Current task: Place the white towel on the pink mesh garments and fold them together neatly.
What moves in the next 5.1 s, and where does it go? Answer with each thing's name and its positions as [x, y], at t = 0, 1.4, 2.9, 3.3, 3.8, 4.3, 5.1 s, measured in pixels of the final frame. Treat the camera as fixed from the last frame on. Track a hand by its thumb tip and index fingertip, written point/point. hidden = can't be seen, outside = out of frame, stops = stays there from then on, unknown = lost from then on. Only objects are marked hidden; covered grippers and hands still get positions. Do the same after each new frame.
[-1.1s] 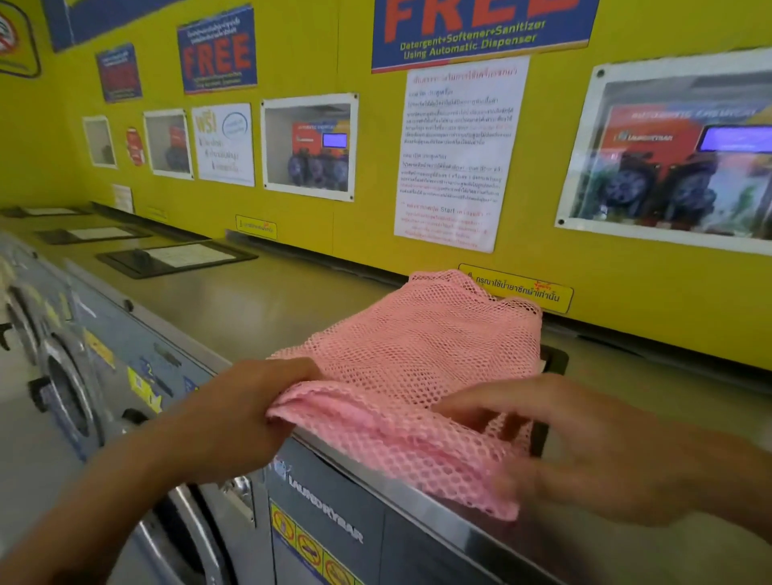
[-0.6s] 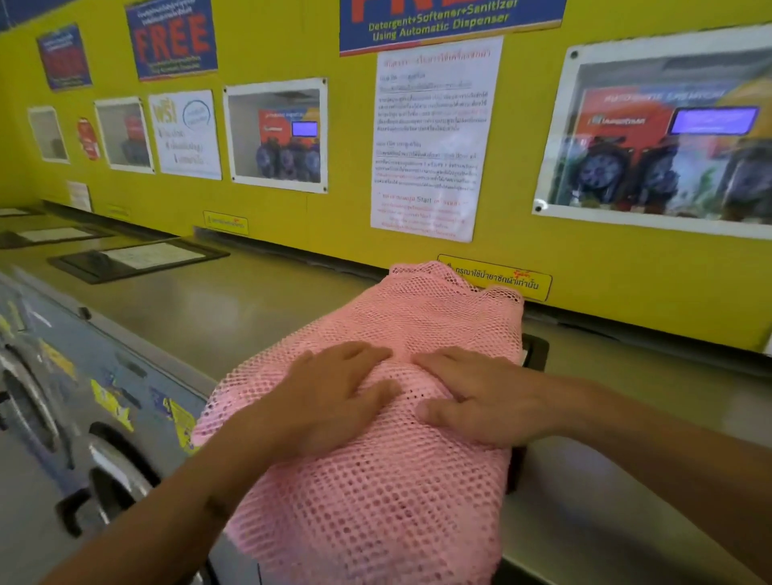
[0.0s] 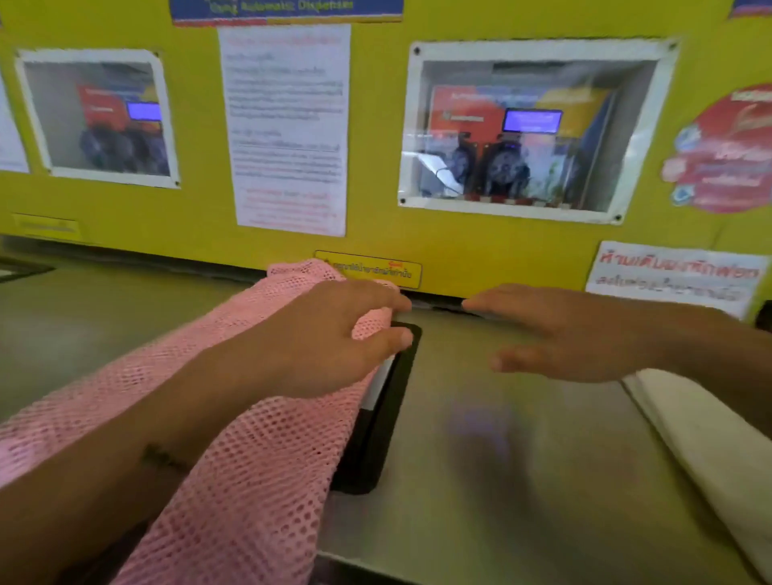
pink mesh laundry bags: [229, 440] [229, 440] [229, 440] [229, 440] outside [170, 562] [223, 312]
white towel with sock print: [718, 452] outside [255, 390] [234, 408] [213, 416] [197, 417] hidden
left hand: [430, 328]/[433, 297] [649, 415]/[650, 385] [108, 454]/[174, 406] [139, 494]/[197, 424] outside/[151, 458] [183, 580]/[159, 467] [177, 231]/[195, 185]
right hand: [500, 356]/[473, 300] [719, 416]/[699, 386] [349, 279]/[328, 263] [291, 361]/[297, 348] outside/[166, 461] [251, 535]/[192, 474] [287, 245]/[287, 204]

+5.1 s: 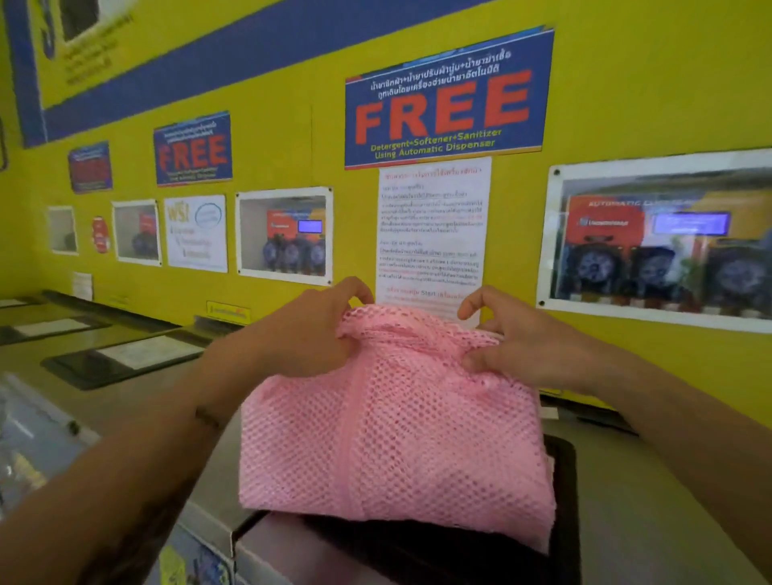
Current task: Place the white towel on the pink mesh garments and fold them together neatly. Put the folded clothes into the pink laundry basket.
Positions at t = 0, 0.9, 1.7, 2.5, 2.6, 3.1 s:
pink mesh laundry bags: [398, 422] [396, 456] [399, 444] hidden hidden hidden
white towel with sock print: hidden [477, 492] [426, 517] outside hidden hidden
left hand: [358, 342]/[376, 304] [359, 421]/[361, 367] [355, 431]/[358, 359] outside outside unknown
right hand: [455, 360]/[454, 321] [447, 419]/[442, 396] [440, 437]/[430, 398] outside outside unknown

